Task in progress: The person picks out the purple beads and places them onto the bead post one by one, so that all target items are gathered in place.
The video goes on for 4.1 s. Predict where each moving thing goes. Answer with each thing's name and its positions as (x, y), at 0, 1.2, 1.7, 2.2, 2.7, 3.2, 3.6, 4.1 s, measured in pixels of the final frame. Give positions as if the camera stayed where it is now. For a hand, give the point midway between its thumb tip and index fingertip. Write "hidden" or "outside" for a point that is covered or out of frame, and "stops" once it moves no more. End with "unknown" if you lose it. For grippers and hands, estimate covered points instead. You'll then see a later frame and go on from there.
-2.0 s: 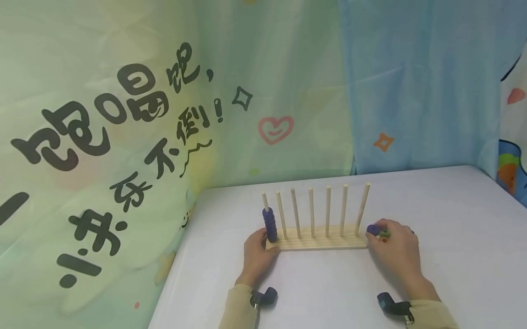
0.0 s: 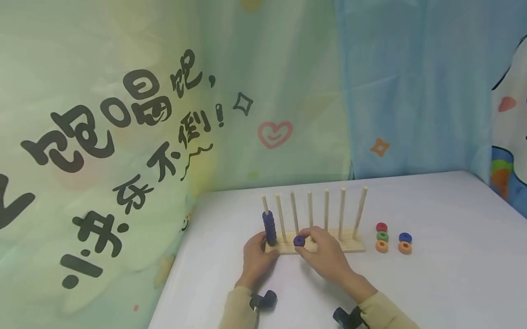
purple ring bead: (299, 241) (274, 227) (269, 210) (264, 198) (263, 193) (264, 197) (265, 210) (265, 210)
right hand: (303, 239) (279, 225) (274, 209) (272, 197) (269, 193) (270, 195) (271, 197) (277, 208)

